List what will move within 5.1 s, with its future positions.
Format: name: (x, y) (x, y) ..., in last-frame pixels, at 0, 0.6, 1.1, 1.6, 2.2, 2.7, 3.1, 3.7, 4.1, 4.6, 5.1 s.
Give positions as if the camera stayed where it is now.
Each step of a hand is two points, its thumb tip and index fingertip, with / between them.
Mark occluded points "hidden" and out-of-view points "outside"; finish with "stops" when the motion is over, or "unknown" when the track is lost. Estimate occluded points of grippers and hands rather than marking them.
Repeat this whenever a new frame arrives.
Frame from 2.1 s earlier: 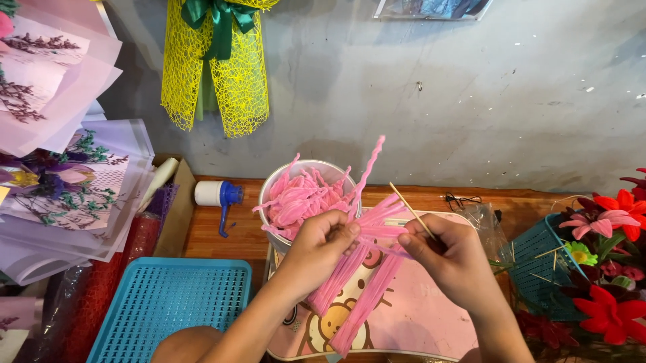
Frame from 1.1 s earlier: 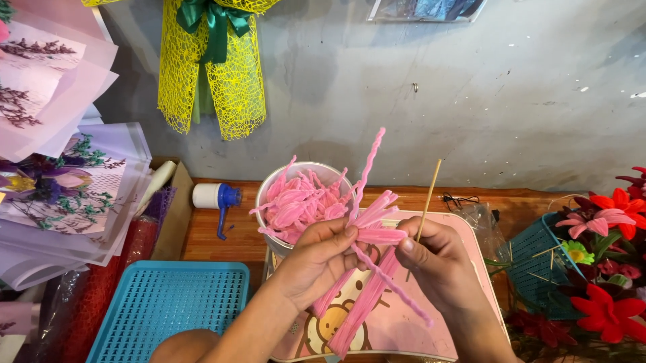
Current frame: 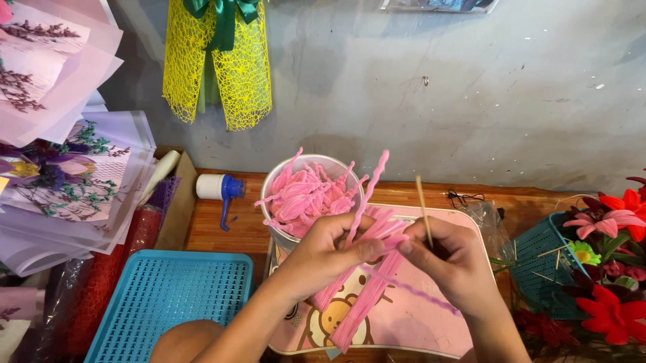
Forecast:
pink pipe-cleaner petal with twisted stem: (370, 239) (352, 229) (360, 214) (360, 212) (366, 227) (365, 225) (368, 229) (380, 265) (363, 236) (359, 223) (364, 211)
thin wooden skewer: (427, 228) (416, 220) (416, 235) (392, 233) (432, 227) (425, 232) (424, 231) (436, 227) (444, 216) (484, 195) (401, 244)
left hand: (386, 245)/(390, 242) (363, 221)/(366, 214) (360, 222)/(360, 228) (352, 214)/(344, 232) (360, 229)/(353, 240) (355, 219)/(352, 235) (358, 223)/(355, 235) (375, 264)/(360, 273) (353, 235)/(346, 249) (348, 221)/(347, 227) (361, 220)/(355, 214)
right hand: (400, 243)/(403, 254) (394, 239)/(396, 251) (393, 244)/(401, 263) (380, 243)/(390, 258) (417, 231)/(419, 240) (403, 232)/(415, 254) (403, 233)/(408, 252) (411, 227)/(408, 237) (429, 232)/(426, 241) (453, 205)/(450, 214) (374, 235)/(377, 258)

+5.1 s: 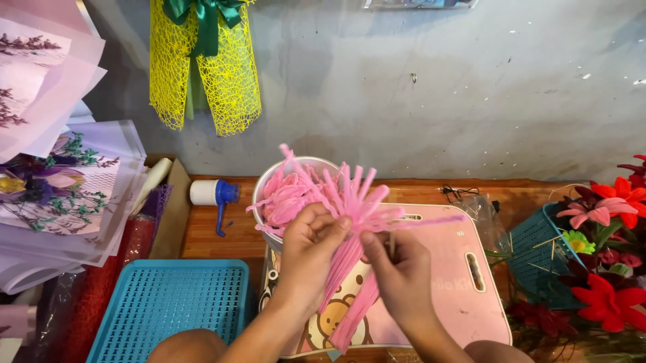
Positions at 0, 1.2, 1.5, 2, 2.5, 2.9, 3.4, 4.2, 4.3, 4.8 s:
pink pipe-cleaner petal with twisted stem: (354, 214) (366, 218) (373, 211) (362, 226) (354, 239) (360, 248) (357, 266) (357, 280) (362, 251) (353, 234)
thin wooden skewer: (392, 245) (393, 244) (398, 251) (374, 258) (429, 232) (416, 239) (406, 245) (401, 246) (422, 225) (417, 238)
left hand: (351, 222)/(345, 217) (356, 222)/(364, 219) (377, 249)/(398, 225) (359, 230)/(381, 233) (369, 249)/(383, 230) (376, 263)/(384, 260) (376, 289)/(396, 282) (349, 309)/(392, 317) (362, 275)/(389, 228) (368, 229)/(373, 221)
right hand: (365, 237)/(369, 260) (365, 235)/(361, 246) (373, 241)/(372, 251) (343, 258)/(367, 278) (402, 225)/(394, 230) (385, 240)/(383, 252) (372, 244)/(376, 256) (365, 257)/(362, 261) (383, 234)/(380, 239) (380, 231)/(375, 234)

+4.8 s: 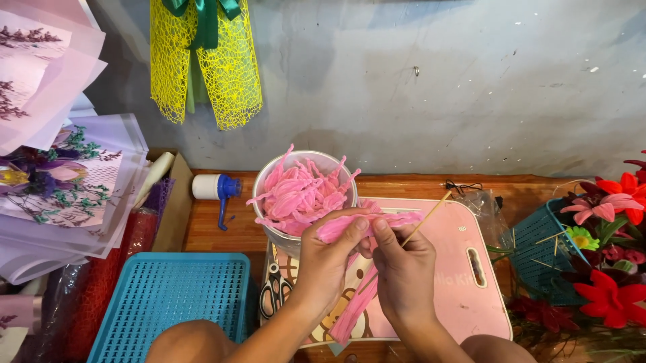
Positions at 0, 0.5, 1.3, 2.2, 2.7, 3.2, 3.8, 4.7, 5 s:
pink pipe-cleaner petal with twisted stem: (350, 226) (347, 223) (338, 217) (334, 211) (343, 230) (344, 215) (344, 214) (343, 235) (347, 234)
thin wooden skewer: (415, 230) (415, 224) (407, 248) (391, 225) (386, 240) (410, 225) (411, 229) (376, 246) (404, 234)
left hand: (365, 221)/(371, 213) (364, 227)/(370, 220) (355, 210)/(357, 204) (351, 207)/(354, 201) (352, 237)/(361, 242) (363, 212)/(363, 207) (357, 219)/(362, 209) (344, 237)/(353, 236) (361, 217)/(365, 220)
right hand: (378, 223)/(373, 226) (389, 222)/(388, 233) (371, 229)/(368, 231) (362, 225)/(356, 235) (372, 233)/(372, 235) (365, 226)/(356, 228) (373, 228)/(370, 233) (361, 243)/(357, 242) (374, 225)/(382, 234)

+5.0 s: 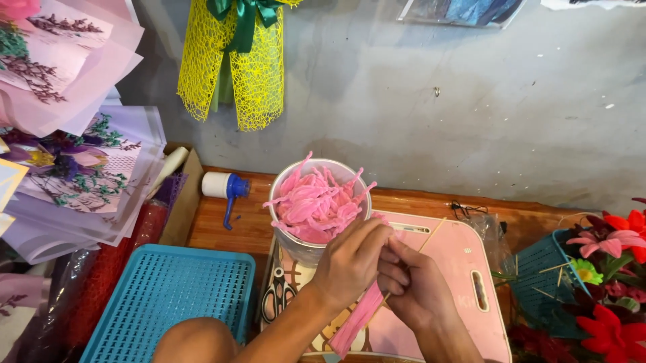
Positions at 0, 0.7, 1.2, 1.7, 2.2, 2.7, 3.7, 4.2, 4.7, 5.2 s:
pink pipe-cleaner petal with twisted stem: (363, 247) (373, 246) (360, 234) (359, 236) (352, 246) (355, 234) (372, 231) (360, 230) (377, 231) (381, 231)
thin wooden skewer: (419, 252) (412, 228) (413, 249) (407, 253) (389, 264) (381, 262) (387, 259) (380, 258) (409, 242) (401, 241)
left hand: (383, 231)/(387, 235) (395, 251)/(396, 243) (382, 237)/(380, 233) (366, 240)/(367, 234) (371, 257)/(374, 248) (372, 251)/(361, 246) (382, 234)/(358, 250) (365, 225)/(345, 244) (372, 233)/(369, 212) (373, 233)/(378, 231)
right hand: (389, 240)/(397, 250) (391, 219)/(386, 219) (381, 245)/(380, 237) (373, 247)/(372, 240) (380, 259)/(360, 276) (360, 265)/(368, 285) (370, 260)/(374, 285) (361, 259)/(372, 283) (385, 240)/(381, 256) (378, 237)/(393, 261)

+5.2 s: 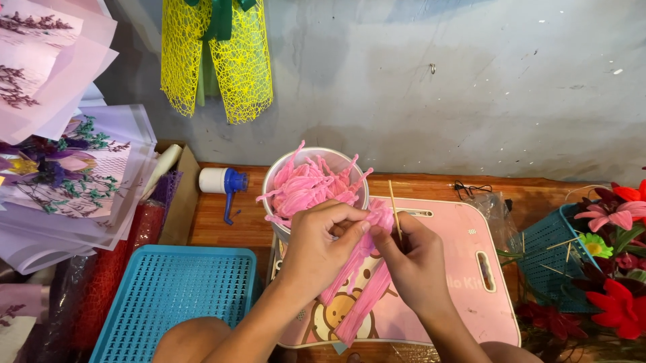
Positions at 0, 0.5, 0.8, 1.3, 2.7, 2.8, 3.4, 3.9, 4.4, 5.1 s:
pink pipe-cleaner petal with twisted stem: (378, 221) (375, 221) (379, 222) (370, 221) (364, 220) (363, 219) (354, 222) (368, 208) (374, 212) (378, 214)
thin wooden skewer: (399, 230) (403, 228) (405, 228) (410, 230) (394, 233) (387, 233) (377, 249) (403, 229) (407, 228) (409, 223)
left hand: (369, 224)/(374, 221) (366, 225)/(369, 219) (363, 230)/(369, 220) (361, 221)/(365, 214) (368, 215)/(374, 217) (364, 210)/(367, 215) (356, 207)/(357, 215) (342, 194)/(359, 179) (369, 218)/(377, 204) (366, 218)/(372, 206)
right hand: (375, 227)/(392, 251) (375, 227)/(377, 237) (383, 228)/(379, 240) (382, 225)/(381, 229) (375, 227)/(372, 247) (368, 230)/(374, 255) (354, 247)/(341, 255) (381, 232)/(375, 235) (387, 226)/(377, 226) (391, 223)/(389, 233)

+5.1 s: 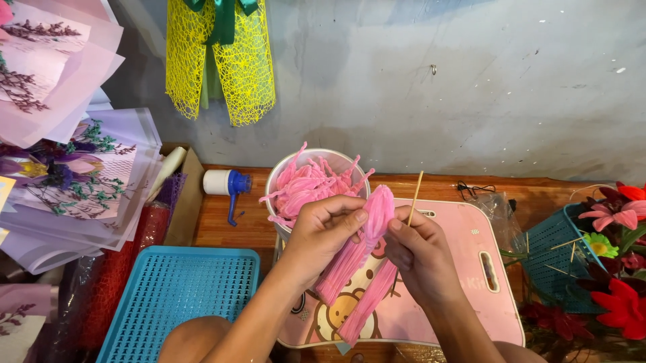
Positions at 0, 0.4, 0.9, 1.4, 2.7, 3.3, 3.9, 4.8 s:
pink pipe-cleaner petal with twisted stem: (378, 213) (345, 186) hidden hidden hidden hidden hidden hidden
thin wooden skewer: (410, 222) (421, 223) (410, 223) (400, 223) hidden (421, 239) (455, 235) (449, 240)
narrow bundle of pink pipe cleaners: (376, 290) (376, 290) (375, 289) (350, 273) (369, 287) (350, 303) stops
few straight pink pipe cleaners: hidden hidden hidden (380, 223) (548, 189) (398, 251) (368, 270) (371, 270)
left hand: (367, 217)/(372, 206) (332, 196)/(337, 187) (362, 235)/(369, 236) (384, 228)/(377, 241) (380, 293)/(376, 285) (380, 185)/(398, 174) (395, 226)/(406, 240) (393, 235)/(404, 256)
right hand: (392, 222)/(390, 232) (424, 193)/(402, 202) (385, 272)/(394, 275) (383, 231)/(379, 242) (530, 184)/(522, 195) (386, 233)/(396, 256) (410, 224)/(409, 214) (405, 233)/(405, 222)

